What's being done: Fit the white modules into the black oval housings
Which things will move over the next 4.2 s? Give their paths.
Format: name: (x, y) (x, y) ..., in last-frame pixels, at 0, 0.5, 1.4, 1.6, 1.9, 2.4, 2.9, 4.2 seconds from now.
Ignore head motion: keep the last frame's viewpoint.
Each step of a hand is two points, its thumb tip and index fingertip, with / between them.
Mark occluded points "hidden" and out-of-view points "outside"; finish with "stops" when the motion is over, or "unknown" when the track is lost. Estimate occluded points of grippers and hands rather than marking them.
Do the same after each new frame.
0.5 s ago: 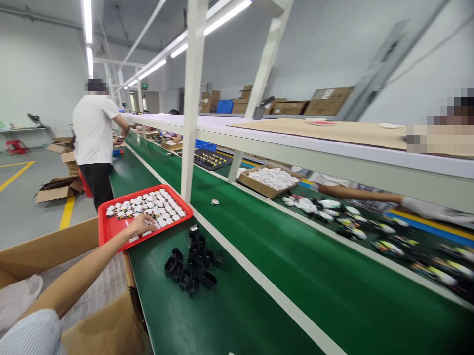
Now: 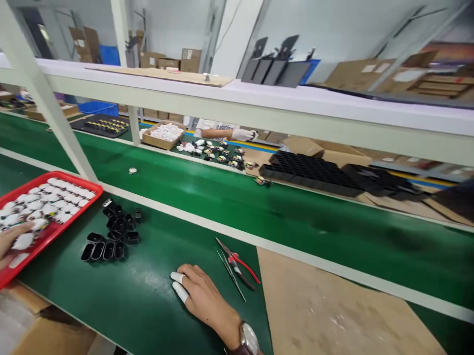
white module with green circuit board: hidden hidden (200, 275) (200, 275) (200, 275) (198, 279) (206, 291) (205, 297)
right hand: (179, 284)/(171, 279) (189, 281)/(195, 248) (218, 267)/(210, 255) (207, 241)/(202, 228) (202, 226)/(198, 223) (204, 285)/(194, 272) (219, 300)/(209, 283) (214, 312)/(201, 282)

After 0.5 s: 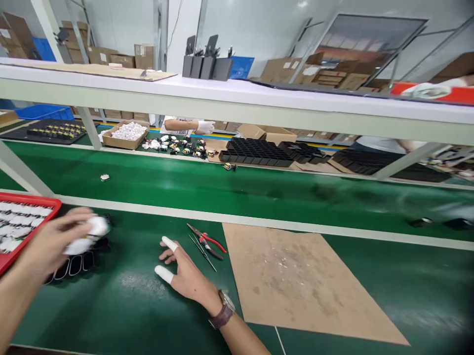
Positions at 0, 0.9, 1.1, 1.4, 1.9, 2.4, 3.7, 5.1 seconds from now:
white module with green circuit board: hidden (174, 262) (174, 262) (174, 262) (172, 266) (180, 275) (180, 280) (166, 266)
left hand: (95, 224)/(94, 219) (161, 240)/(163, 215) (162, 244)/(164, 214) (160, 244)/(161, 217) (115, 249)/(110, 241) (106, 249)/(109, 236) (159, 272)/(165, 248) (159, 273)/(165, 247)
right hand: (161, 270)/(163, 238) (188, 250)/(181, 241) (177, 229)/(171, 219) (172, 217)/(168, 216) (177, 269)/(166, 261) (190, 277)/(181, 266) (188, 290)/(174, 267) (174, 273)/(164, 264)

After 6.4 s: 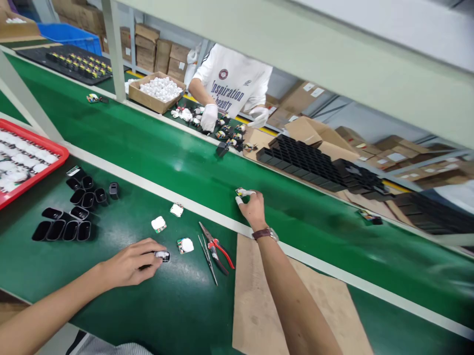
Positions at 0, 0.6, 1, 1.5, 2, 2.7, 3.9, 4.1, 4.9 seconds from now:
white module with green circuit board: (162, 255) (160, 258) (159, 256) (161, 257) (174, 264) (221, 201) stops
white module with green circuit board: (241, 193) (176, 284) (175, 285) (175, 286) (175, 286) (178, 284) (181, 293) (183, 300) (179, 293)
black oval housing: (162, 257) (161, 261) (154, 256) (159, 259) (174, 266) (219, 203) stops
left hand: (157, 263)/(158, 268) (152, 261)/(159, 261) (152, 261)/(160, 260) (155, 260)/(160, 263) (161, 246)/(161, 249) (126, 167)/(126, 155) (160, 262)/(178, 245) (161, 255)/(169, 248) (159, 269)/(172, 246)
right hand: (236, 195)/(241, 191) (184, 289)/(174, 277) (163, 271)/(157, 251) (168, 265)/(161, 248) (191, 283)/(190, 263) (190, 295)/(178, 278) (171, 302)/(182, 271) (194, 278)/(203, 252) (178, 307)/(177, 280)

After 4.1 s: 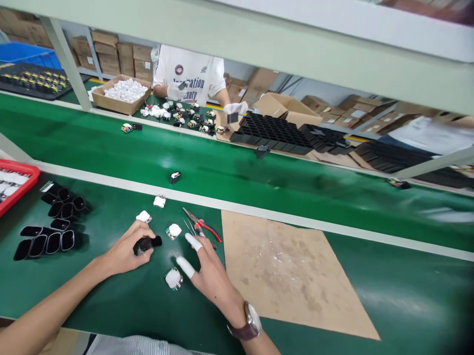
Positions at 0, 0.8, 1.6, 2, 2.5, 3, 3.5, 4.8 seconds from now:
white module with green circuit board: (174, 279) (170, 275) (171, 270) (167, 265) (148, 260) (148, 258) (147, 254) (142, 244)
black oval housing: (146, 244) (134, 247) (135, 254) (138, 259) (128, 257) (129, 257) (132, 254) (137, 247)
left hand: (149, 246)/(154, 238) (150, 260)/(158, 235) (153, 263)/(158, 236) (153, 273)/(161, 255) (150, 264)/(162, 248) (151, 264)/(163, 250) (151, 269)/(167, 251) (152, 256)/(148, 256)
right hand: (182, 258)/(185, 233) (174, 289)/(168, 265) (178, 284)/(174, 268) (178, 274)/(173, 256) (167, 269)/(162, 244) (166, 267)/(156, 248) (158, 270)/(160, 268) (179, 257)/(174, 241)

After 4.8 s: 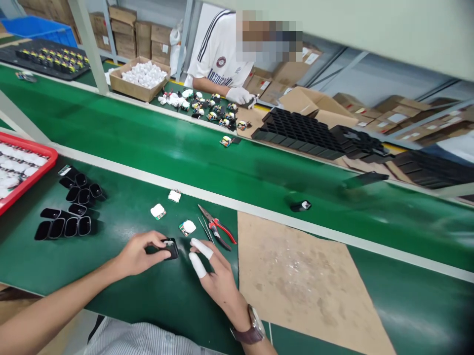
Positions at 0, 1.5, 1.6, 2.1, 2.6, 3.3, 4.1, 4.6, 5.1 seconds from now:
white module with green circuit board: (187, 228) (182, 253) (179, 258) (182, 256) (176, 249) (170, 244) (176, 246) (179, 245) (182, 251)
white module with green circuit board: (168, 245) (186, 166) stops
black oval housing: (167, 249) (185, 168) stops
black oval housing: (84, 226) (87, 233) (112, 240) (163, 240) (164, 243) (162, 243) (166, 245) hidden hidden
left hand: (167, 252)/(163, 251) (94, 237)/(96, 240) (115, 242)/(118, 245) (160, 254)/(172, 227) stops
right hand: (196, 256)/(192, 240) (188, 256)/(183, 242) (186, 261)/(180, 249) (190, 262)/(187, 246) (186, 257)/(180, 246) (179, 253)/(172, 243) (180, 253)/(172, 244) (171, 259)/(177, 247) (171, 259)/(176, 240)

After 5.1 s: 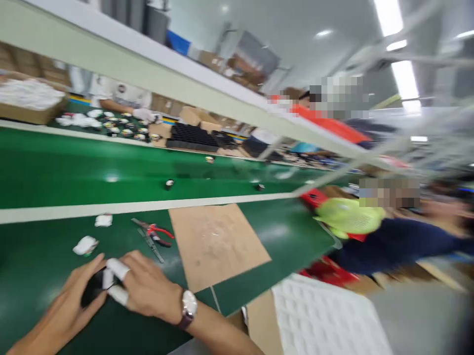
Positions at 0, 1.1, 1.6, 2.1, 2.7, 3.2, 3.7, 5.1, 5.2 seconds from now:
white module with green circuit board: (107, 278) (92, 279) (72, 234) (50, 188) (25, 202) stops
white module with green circuit board: (85, 246) (85, 246) (85, 246) (85, 246) (78, 251) (91, 274) (109, 266) (96, 281) (95, 281)
black oval housing: hidden (87, 283) (67, 273) (49, 191) (26, 205) stops
black oval housing: outside outside outside hidden hidden (21, 306) (81, 271) (86, 286) (86, 285)
right hand: (104, 295)/(107, 269) (110, 289)/(96, 276) (127, 283)/(116, 267) (130, 290)/(119, 284) (76, 264)/(67, 251) (93, 284)/(86, 266) (115, 270)/(106, 256) (107, 285)/(91, 265) (105, 285)/(89, 265)

